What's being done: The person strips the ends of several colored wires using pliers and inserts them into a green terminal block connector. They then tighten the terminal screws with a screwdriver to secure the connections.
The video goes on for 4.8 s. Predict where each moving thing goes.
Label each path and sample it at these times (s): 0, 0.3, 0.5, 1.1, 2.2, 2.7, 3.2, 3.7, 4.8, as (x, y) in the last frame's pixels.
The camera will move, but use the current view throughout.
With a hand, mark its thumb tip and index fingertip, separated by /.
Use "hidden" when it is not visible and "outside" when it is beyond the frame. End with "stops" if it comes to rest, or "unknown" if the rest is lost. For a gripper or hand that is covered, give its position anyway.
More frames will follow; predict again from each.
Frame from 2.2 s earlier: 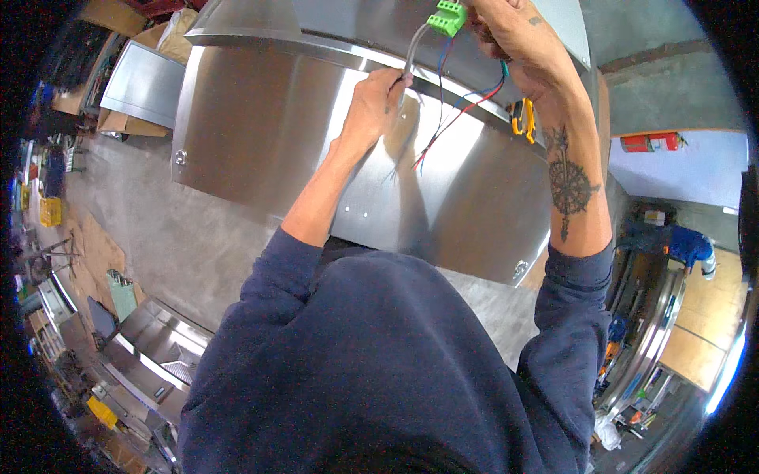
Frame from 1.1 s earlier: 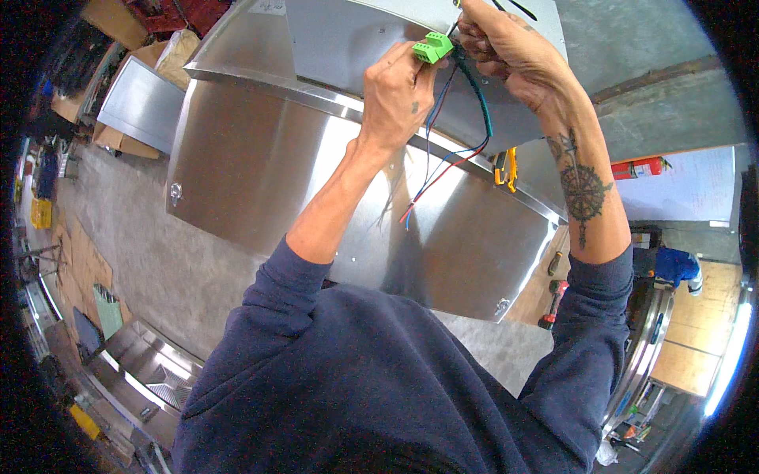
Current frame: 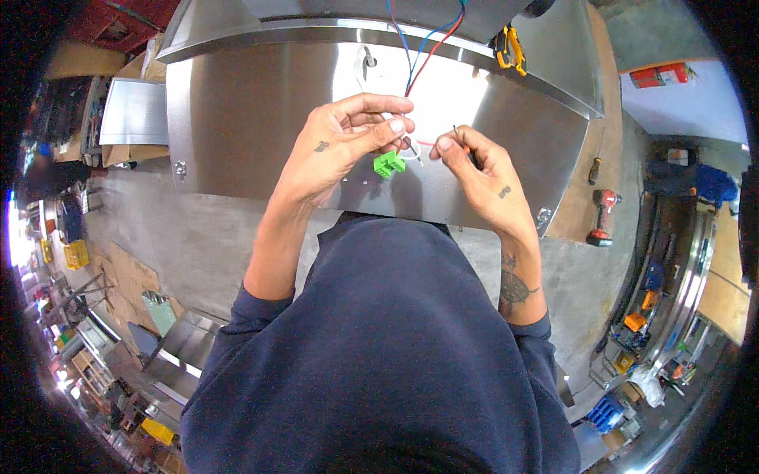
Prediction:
green terminal block connector: (389, 165) (390, 159) (393, 159) (387, 146) outside outside (408, 13) (403, 32) (425, 48)
small orange and black screwdriver: (470, 154) (469, 171) (462, 170) (452, 143) hidden outside (515, 52) (503, 38) (459, 52)
gray cable with red, white and black wires: (401, 134) (400, 128) (403, 128) (393, 108) (354, 21) (354, 29) (439, 22) (430, 11) (380, 49)
left hand: (400, 124)/(405, 108) (397, 118)/(400, 99) (399, 118)/(404, 100) (384, 101)/(395, 83) outside outside (445, 29)/(459, 47) (427, 27)/(433, 12) (378, 17)/(381, 11)
right hand: (440, 143)/(434, 155) (440, 160)/(443, 153) (428, 159)/(428, 145) (414, 139)/(419, 129) outside outside (532, 57)/(514, 46) (471, 20)/(464, 21) (411, 63)/(423, 37)

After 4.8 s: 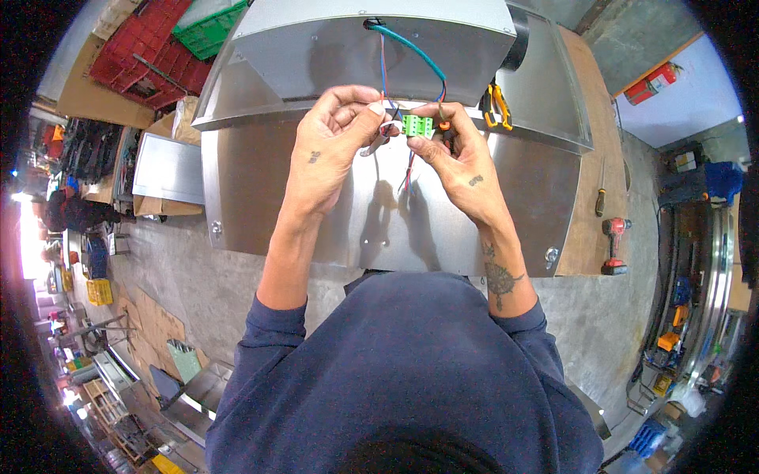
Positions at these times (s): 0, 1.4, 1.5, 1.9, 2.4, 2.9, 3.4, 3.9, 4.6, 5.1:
green terminal block connector: (417, 126) (389, 169) (389, 171) (379, 200) (383, 201) (416, 166) (382, 174) (381, 169) stops
small orange and black screwdriver: (445, 126) (415, 163) (414, 163) hidden hidden hidden (412, 173) (410, 160) stops
gray cable with red, white and black wires: (382, 133) (353, 170) (352, 171) (356, 181) (390, 174) (365, 174) (355, 173) (359, 175) (349, 177) (348, 177)
left hand: (377, 107)/(379, 100) (350, 163)/(356, 142) (350, 165)/(356, 142) (356, 176)/(345, 148) (377, 171)/(357, 153) (359, 149)/(344, 142) (351, 167)/(349, 151) (363, 187)/(362, 169) (353, 179)/(353, 166) (353, 180)/(355, 168)
right hand: (407, 140)/(415, 116) (382, 188)/(386, 161) (383, 190)/(387, 162) (393, 176)/(367, 163) (410, 162)/(402, 160) (420, 167)/(412, 161) (392, 174)/(386, 169) (393, 160)/(380, 162) stops

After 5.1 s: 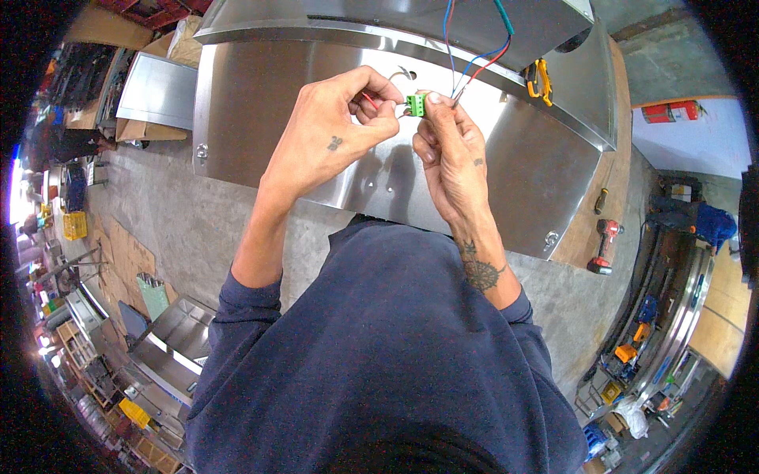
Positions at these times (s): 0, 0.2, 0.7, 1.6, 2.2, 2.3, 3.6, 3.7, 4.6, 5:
small orange and black screwdriver: (453, 107) (452, 110) (453, 113) (457, 116) (452, 115) (452, 115) (457, 123) (455, 123) (440, 113) (433, 115)
gray cable with red, white and black wires: (382, 107) (381, 106) (392, 122) (391, 121) (392, 121) (392, 121) (389, 107) (389, 107) (394, 108) (387, 117)
left hand: (388, 112)/(391, 98) (390, 110)/(391, 101) (392, 115)/(393, 95) (396, 111)/(390, 91) (397, 113)/(393, 94) (398, 115)/(395, 92) (407, 117)/(403, 85) (406, 119)/(403, 85) (417, 120)/(413, 93) (414, 125)/(409, 97)
right hand: (435, 100)/(419, 100) (432, 96)/(417, 97) (427, 101)/(419, 102) (429, 102)/(420, 102) (421, 104)/(416, 101) (421, 104)/(416, 102) (445, 128)/(449, 110) (443, 129)/(445, 110) (453, 141)/(443, 114) (442, 140)/(440, 120)

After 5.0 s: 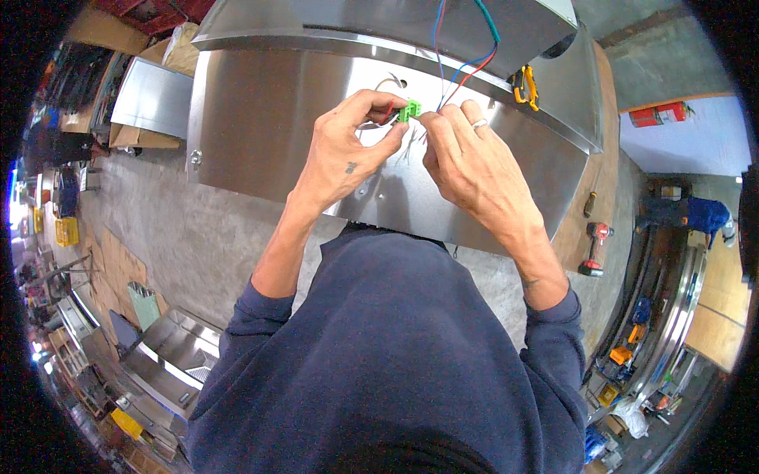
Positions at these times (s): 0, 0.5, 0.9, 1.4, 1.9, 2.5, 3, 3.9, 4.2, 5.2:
green terminal block connector: (409, 111) (426, 115) (425, 116) (429, 110) (409, 105) (417, 115) (423, 122) (419, 126) (419, 130) (401, 103)
small orange and black screwdriver: (422, 120) (455, 124) (465, 117) (465, 115) (431, 112) (442, 117) (445, 128) (443, 135) (443, 141) (444, 103)
gray cable with red, white and black wires: (378, 122) (407, 135) (410, 130) (412, 125) (380, 121) (388, 128) (395, 133) (391, 136) (393, 138) (370, 115)
left hand: (404, 129)/(400, 103) (428, 138)/(426, 114) (425, 132)/(417, 112) (423, 124)/(419, 103) (409, 123)/(402, 100) (413, 129)/(408, 106) (419, 140)/(415, 116) (416, 143)/(415, 117) (415, 147)/(414, 121) (394, 120)/(384, 88)
right hand: (432, 144)/(429, 124) (472, 142)/(465, 126) (464, 122)/(465, 115) (468, 126)/(468, 115) (448, 135)/(448, 120) (455, 134)/(459, 123) (452, 147)/(460, 133) (446, 145)/(463, 143) (443, 152)/(458, 142) (438, 102)/(427, 100)

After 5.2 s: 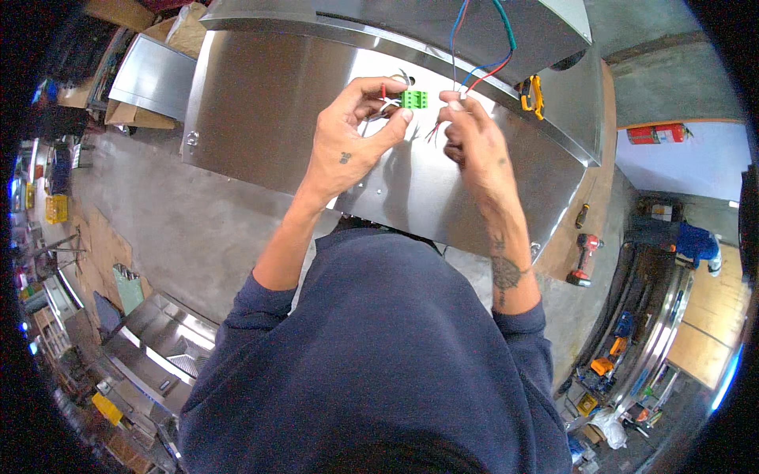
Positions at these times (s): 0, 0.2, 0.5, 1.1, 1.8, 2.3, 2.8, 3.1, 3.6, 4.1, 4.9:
green terminal block connector: (414, 100) (411, 99) (413, 103) (415, 99) (417, 98) (415, 96) (414, 98) (412, 99) (410, 102) (415, 106) (424, 114)
small orange and black screwdriver: (455, 104) (443, 101) (444, 105) (441, 103) (451, 97) (450, 97) (450, 98) (449, 102) (451, 109) (457, 134) (449, 131)
gray cable with red, white and black wires: (382, 108) (386, 104) (393, 109) (396, 108) (398, 104) (396, 105) (397, 107) (396, 107) (387, 112) (390, 113) (396, 119)
left hand: (406, 115)/(398, 83) (398, 116)/(393, 88) (393, 113)/(394, 91) (398, 118)/(397, 88) (397, 93)/(392, 74) (392, 101)/(391, 89) (393, 100)/(396, 92) (399, 102)/(389, 86) (421, 133)/(411, 86) (413, 126)/(407, 94) (417, 130)/(421, 103)
right hand: (451, 102)/(438, 99) (427, 100)/(415, 98) (427, 101)/(416, 97) (428, 95)/(411, 91) (432, 92)/(418, 89) (428, 90)/(417, 85) (429, 90)/(416, 88) (420, 91)/(416, 87) (424, 94)/(417, 92) (446, 139)/(444, 113) (448, 152)/(445, 120)

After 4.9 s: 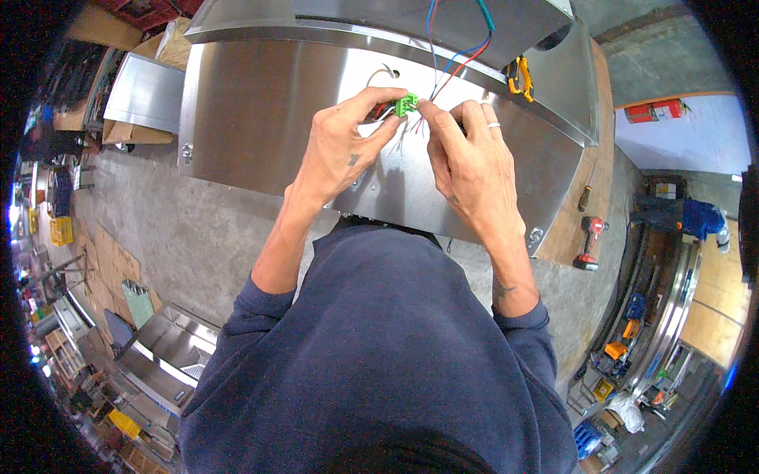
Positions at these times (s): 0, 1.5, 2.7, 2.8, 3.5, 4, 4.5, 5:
green terminal block connector: (406, 105) (411, 121) (408, 127) (406, 126) (413, 119) (418, 129) (405, 103) (407, 114)
small orange and black screwdriver: (432, 120) (442, 127) (433, 128) (432, 126) (436, 124) (437, 134) (427, 93) (436, 108)
gray cable with red, white and black wires: (378, 113) (381, 128) (381, 133) (381, 131) (389, 129) (395, 138) (381, 115) (390, 123)
left hand: (400, 122)/(402, 94) (407, 137)/(411, 113) (400, 141)/(406, 117) (400, 140)/(407, 116) (406, 138)/(413, 113) (408, 142)/(417, 117) (395, 119)/(398, 90) (390, 119)/(392, 96)
right hand: (434, 141)/(426, 109) (429, 129)/(446, 122) (437, 139)/(447, 131) (437, 140)/(447, 131) (435, 133)/(452, 131) (433, 131)/(440, 136) (418, 94)/(401, 102) (414, 104)/(407, 110)

